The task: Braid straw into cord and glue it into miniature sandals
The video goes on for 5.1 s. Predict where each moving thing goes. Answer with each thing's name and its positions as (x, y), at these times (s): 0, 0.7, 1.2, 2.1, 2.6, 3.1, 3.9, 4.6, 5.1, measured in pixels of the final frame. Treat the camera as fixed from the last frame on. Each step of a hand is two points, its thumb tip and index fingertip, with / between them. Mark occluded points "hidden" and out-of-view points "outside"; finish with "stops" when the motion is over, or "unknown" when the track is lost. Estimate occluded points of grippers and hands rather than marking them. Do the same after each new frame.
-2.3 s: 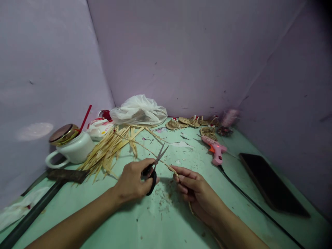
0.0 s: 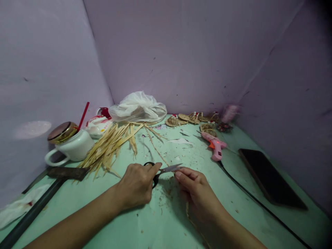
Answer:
black-handled scissors: (160, 172) (160, 171) (159, 171) (146, 152) (143, 152) (153, 160) (144, 156) (146, 157) (162, 173)
braided straw cord: (177, 176) (177, 176) (176, 177) (170, 171) (160, 186) (165, 183) (160, 186) (168, 178) (185, 179)
left hand: (148, 181)/(161, 166) (150, 183)/(161, 163) (146, 182)/(160, 165) (153, 161)/(151, 150) (151, 160)/(147, 149) (161, 172)/(159, 157) (154, 162)/(148, 152) (154, 165)/(150, 156) (153, 185)/(164, 169)
right hand: (173, 172)/(171, 174) (171, 172)/(168, 169) (171, 173)/(167, 171) (172, 175)/(168, 172) (161, 197)/(161, 196) (162, 185)/(158, 191) (160, 189)/(155, 186) (166, 181)/(166, 175) (178, 171)/(177, 165)

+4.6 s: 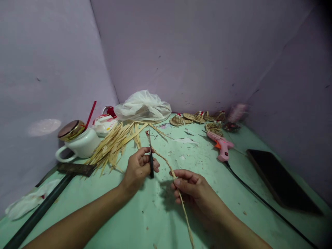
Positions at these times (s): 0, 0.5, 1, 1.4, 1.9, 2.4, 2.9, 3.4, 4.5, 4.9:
black-handled scissors: (151, 155) (167, 172) (166, 168) (167, 169) (175, 186) (168, 177) (167, 171) (165, 169) (147, 154) (153, 158)
braided straw cord: (174, 176) (191, 178) (191, 177) (190, 179) (182, 178) (176, 177) (187, 182) (188, 183) (168, 188) (167, 187)
left hand: (160, 163)/(155, 154) (158, 183)/(169, 168) (155, 175)/(166, 163) (160, 181)/(168, 168) (186, 206)/(180, 188) (179, 186)/(171, 173) (154, 178)/(166, 165) (153, 173)/(165, 164) (157, 160)/(150, 150) (164, 167)/(155, 156)
right hand: (171, 179)/(172, 174) (184, 170)/(182, 164) (184, 168)/(186, 168) (187, 164)/(189, 167) (183, 164)/(186, 167) (175, 178)/(177, 180) (182, 178)/(181, 164) (185, 174)/(182, 162) (165, 198)/(168, 204) (167, 185)/(166, 188)

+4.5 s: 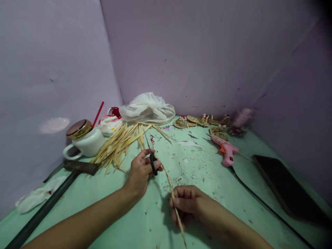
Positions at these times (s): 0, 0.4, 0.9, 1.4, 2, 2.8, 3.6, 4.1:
black-handled scissors: (151, 155) (158, 159) (161, 160) (168, 173) (167, 177) (164, 168) (170, 176) (168, 172)
braided straw cord: (172, 190) (171, 188) (177, 191) (190, 192) (200, 194) (203, 197) (208, 199) (207, 199)
left hand: (161, 161)/(154, 152) (169, 169)/(160, 157) (168, 170)/(164, 161) (157, 184)/(170, 169) (156, 185)/(171, 174) (158, 176)/(165, 174) (164, 186)/(171, 169) (161, 185)/(170, 167)
right hand: (169, 200)/(172, 206) (172, 187)/(170, 190) (172, 188)/(173, 185) (180, 182)/(177, 176) (181, 187)/(177, 181) (184, 179)/(182, 178) (187, 169)/(187, 170) (186, 174)/(184, 171)

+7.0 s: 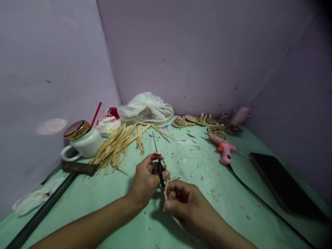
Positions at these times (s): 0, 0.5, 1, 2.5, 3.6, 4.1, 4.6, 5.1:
black-handled scissors: (159, 163) (152, 154) (153, 156) (162, 161) (168, 168) (162, 160) (170, 172) (169, 172)
braided straw cord: (172, 214) (178, 205) (178, 205) (191, 206) (209, 205) (204, 202) (205, 202) (198, 199)
left hand: (171, 173)/(162, 160) (162, 161)/(155, 151) (165, 163)/(157, 152) (171, 170)/(165, 160) (158, 176)/(167, 164) (162, 170)/(163, 160) (160, 183)/(169, 169) (161, 182)/(168, 169)
right hand: (162, 201)/(167, 197) (168, 191)/(166, 194) (167, 195)/(170, 194) (173, 180)/(173, 185) (187, 168)/(183, 164) (187, 167)/(181, 166) (191, 172)/(188, 160) (187, 173)/(187, 162)

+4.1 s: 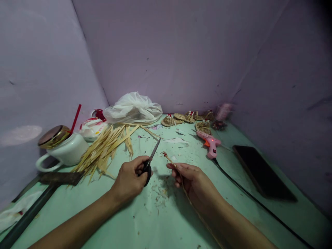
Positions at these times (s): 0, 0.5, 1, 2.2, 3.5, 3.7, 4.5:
black-handled scissors: (149, 161) (158, 172) (155, 173) (156, 168) (153, 166) (145, 155) (133, 151)
left hand: (150, 171)/(151, 161) (149, 184)/(157, 169) (149, 184)/(157, 169) (146, 178)/(156, 163) (146, 174)/(153, 162) (140, 163)/(142, 147) (128, 157)/(131, 151)
right hand: (172, 166)/(168, 166) (177, 170)/(174, 159) (174, 172)/(174, 161) (174, 169)/(173, 160) (176, 169)/(173, 159) stops

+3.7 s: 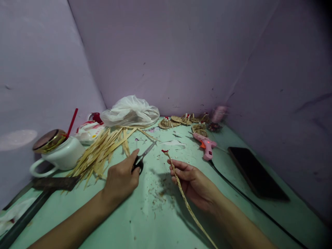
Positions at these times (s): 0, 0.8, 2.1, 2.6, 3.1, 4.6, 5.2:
black-handled scissors: (141, 158) (129, 154) (123, 159) stops
braided straw cord: (186, 202) (189, 201) (171, 208) (164, 218) (167, 229) (169, 222) (164, 218)
left hand: (136, 166)/(138, 150) (125, 160)/(128, 155) (163, 177)/(156, 188) (167, 189)/(163, 197) (171, 203)/(166, 212) (146, 160)/(142, 167) (144, 157)/(144, 165)
right hand: (172, 171)/(170, 161) (171, 170)/(172, 162) (153, 193)/(156, 204) (168, 171)/(166, 167) (168, 175)/(169, 178) (157, 201)/(152, 204) (148, 208)/(153, 209)

